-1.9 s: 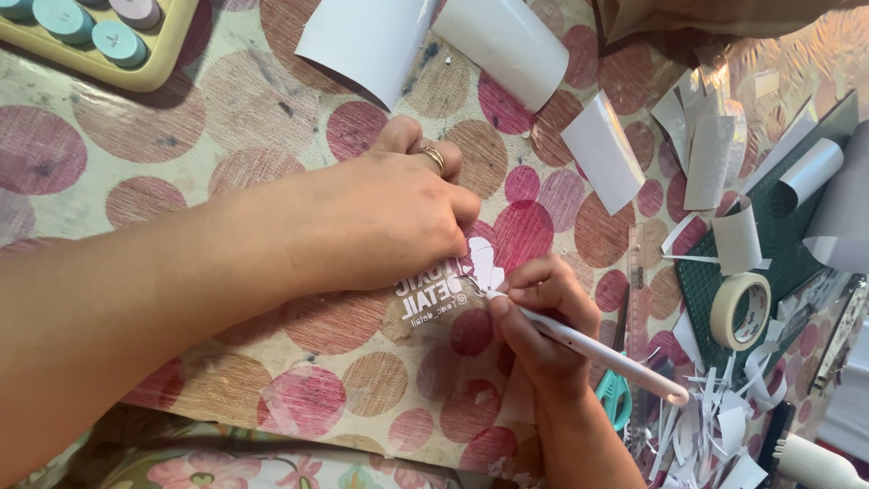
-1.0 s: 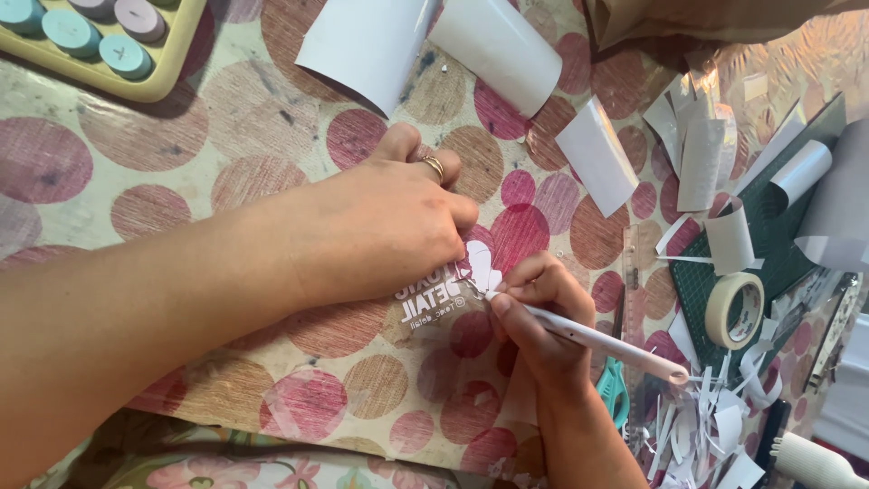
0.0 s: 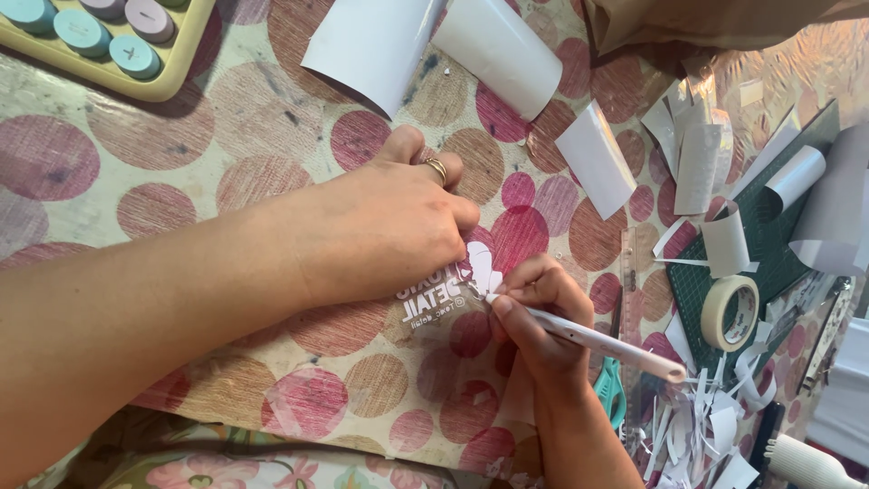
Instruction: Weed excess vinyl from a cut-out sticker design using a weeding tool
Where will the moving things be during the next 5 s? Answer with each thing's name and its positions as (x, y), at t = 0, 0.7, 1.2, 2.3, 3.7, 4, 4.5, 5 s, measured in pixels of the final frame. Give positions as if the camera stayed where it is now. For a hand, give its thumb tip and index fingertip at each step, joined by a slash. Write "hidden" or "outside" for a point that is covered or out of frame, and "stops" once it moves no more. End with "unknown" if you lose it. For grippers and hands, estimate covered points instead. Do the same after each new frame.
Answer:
white weeding tool with hooked tip: (587, 336) (586, 337) (596, 317) (613, 352) (573, 354) (568, 364) (577, 352) (574, 356)
white "Toxic Detail" vinyl decal on clear backing: (451, 285) (451, 286) (453, 283) (468, 299) (463, 283) stops
left hand: (406, 251)/(412, 270) (408, 251)/(416, 275) (417, 273)/(439, 264) (505, 298)/(487, 301) (436, 248)/(428, 274) (432, 239)/(433, 265) (422, 250)/(433, 233) (412, 244)/(427, 274)
right hand: (497, 298)/(526, 314) (497, 299)/(524, 315) (531, 303)/(552, 312) (563, 318)/(575, 318) (484, 317)/(510, 327) stops

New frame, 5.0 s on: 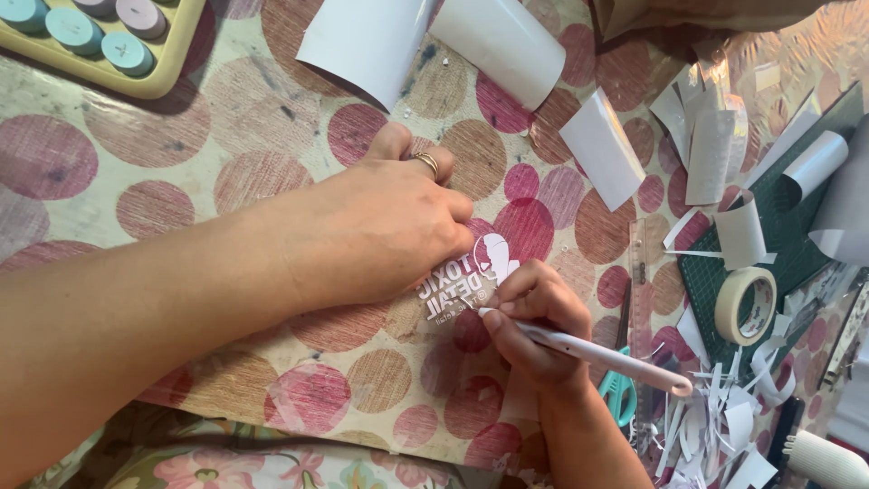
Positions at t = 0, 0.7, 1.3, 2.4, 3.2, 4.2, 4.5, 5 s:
white weeding tool with hooked tip: (578, 348) (579, 344) (584, 342) (582, 347) (579, 351) (588, 332) (593, 321) (614, 343)
left hand: (413, 236)/(429, 266) (418, 283)/(437, 257) (417, 280)/(434, 256) (412, 281)/(433, 259) (408, 294)/(443, 258) (407, 294)/(435, 259) (406, 295)/(441, 264) (511, 304)/(504, 286)
right hand: (488, 312)/(516, 322) (487, 309)/(518, 321) (492, 313)/(516, 323) (489, 314)/(514, 326) (486, 316)/(511, 328) (506, 317)/(529, 323) (529, 307)/(544, 315) (560, 313)/(576, 306)

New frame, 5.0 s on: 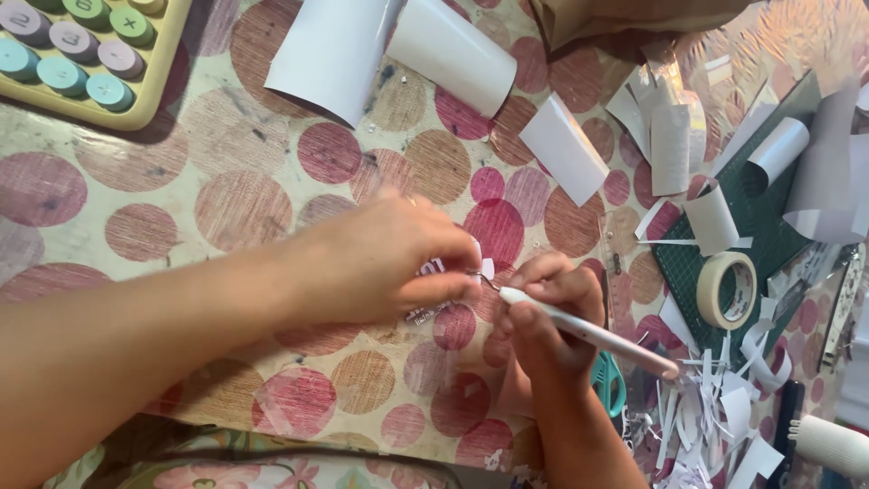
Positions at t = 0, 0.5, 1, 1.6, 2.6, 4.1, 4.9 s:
white weeding tool with hooked tip: (576, 327) (604, 309) (607, 310) (572, 334) (536, 338) stops
white "Toxic Detail" vinyl decal on clear backing: (443, 280) (443, 280) (443, 280) (441, 281) (440, 262) stops
left hand: (476, 298)/(471, 283) (467, 200)/(412, 224) (410, 182)/(480, 148) (402, 291)/(420, 286) (400, 296)/(445, 252) (403, 303)/(468, 234) (403, 304)/(471, 231)
right hand: (524, 304)/(539, 296) (563, 277)/(577, 281) (562, 277)/(575, 277) (493, 319)/(513, 310) (451, 310)/(481, 317) stops

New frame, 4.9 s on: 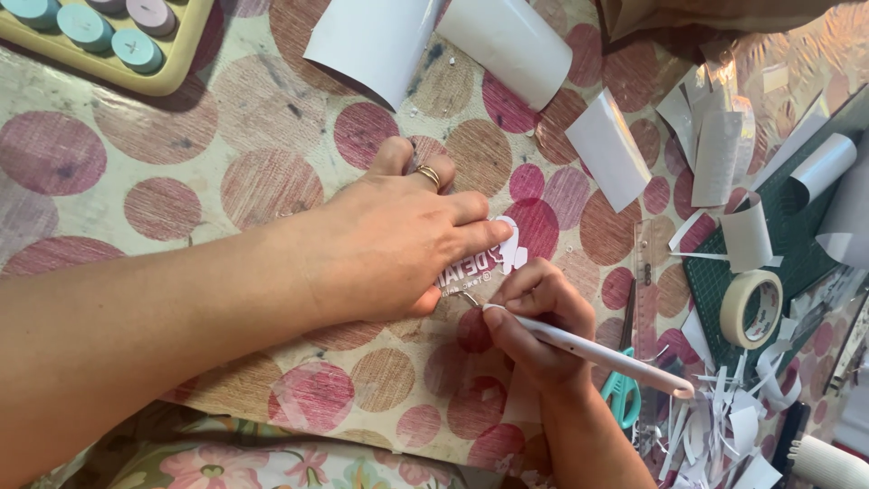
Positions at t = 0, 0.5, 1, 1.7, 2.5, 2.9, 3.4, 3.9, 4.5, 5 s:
white weeding tool with hooked tip: (577, 345) (606, 329) (608, 332) (616, 346) (594, 345) (616, 338) (605, 338) (599, 340) stops
left hand: (432, 298)/(510, 227) (432, 295)/(505, 231) (427, 299)/(497, 248) (499, 209)/(445, 223) (479, 297)/(455, 282) (511, 233)/(483, 249) (460, 133)/(482, 133) (505, 125)/(448, 148) (474, 123)/(469, 133) (484, 246)/(477, 243)
right hand: (489, 311)/(521, 319) (539, 307)/(558, 310) (541, 305)/(563, 311) (551, 306)/(572, 314) (522, 304)/(547, 313) (573, 302)/(587, 308) (547, 301)/(569, 306) (536, 302)/(558, 306) (536, 301)/(560, 305) (513, 297)/(545, 311)

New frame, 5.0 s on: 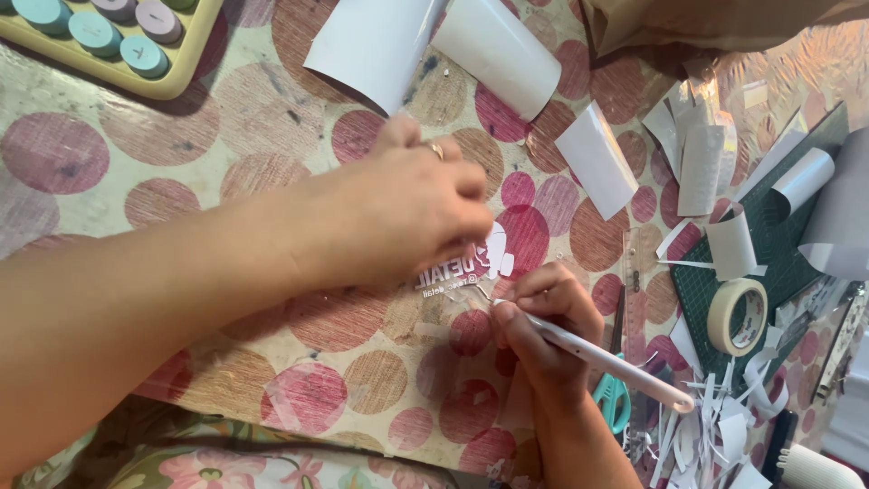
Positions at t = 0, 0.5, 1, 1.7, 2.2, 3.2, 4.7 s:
white weeding tool with hooked tip: (581, 348) (578, 351) (563, 354) (553, 356) (557, 345) (557, 344) (607, 348)
left hand: (472, 253)/(466, 251) (472, 223)/(444, 222) (436, 290)/(453, 257) (416, 302)/(452, 252) (418, 304)/(454, 251) (420, 303)/(448, 254) (494, 285)/(473, 292)
right hand: (501, 304)/(531, 318) (498, 306)/(528, 320) (481, 312)/(509, 319) (469, 313)/(500, 322) (477, 310)/(506, 320) (477, 310)/(506, 321) (556, 312)/(572, 319)

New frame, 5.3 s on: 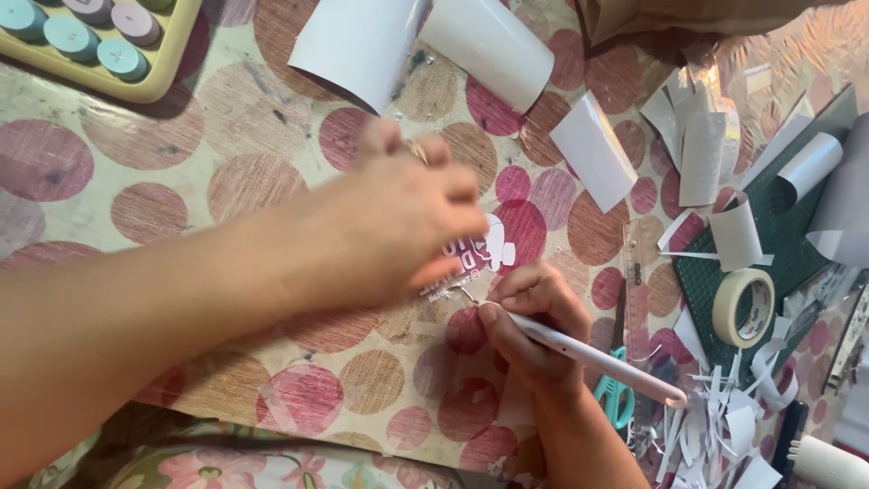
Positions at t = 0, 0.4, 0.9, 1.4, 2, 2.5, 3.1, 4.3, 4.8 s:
white weeding tool with hooked tip: (573, 348) (571, 354) (573, 348) (570, 351) (575, 343) (573, 347) (574, 348) (577, 353) (601, 340)
left hand: (457, 275)/(469, 247) (430, 311)/(454, 275) (425, 309)/(445, 277) (423, 303)/(448, 275) (419, 302)/(445, 279) (419, 301)/(449, 276) (420, 300)/(445, 281) (420, 297)/(468, 264) (418, 288)/(457, 266)
right hand: (485, 305)/(514, 315) (481, 307)/(513, 319) (483, 308)/(516, 319) (480, 308)/(514, 319) (488, 306)/(520, 316) (483, 307)/(517, 321) (484, 307)/(517, 320) (483, 315)/(511, 329) (504, 322)/(530, 329)

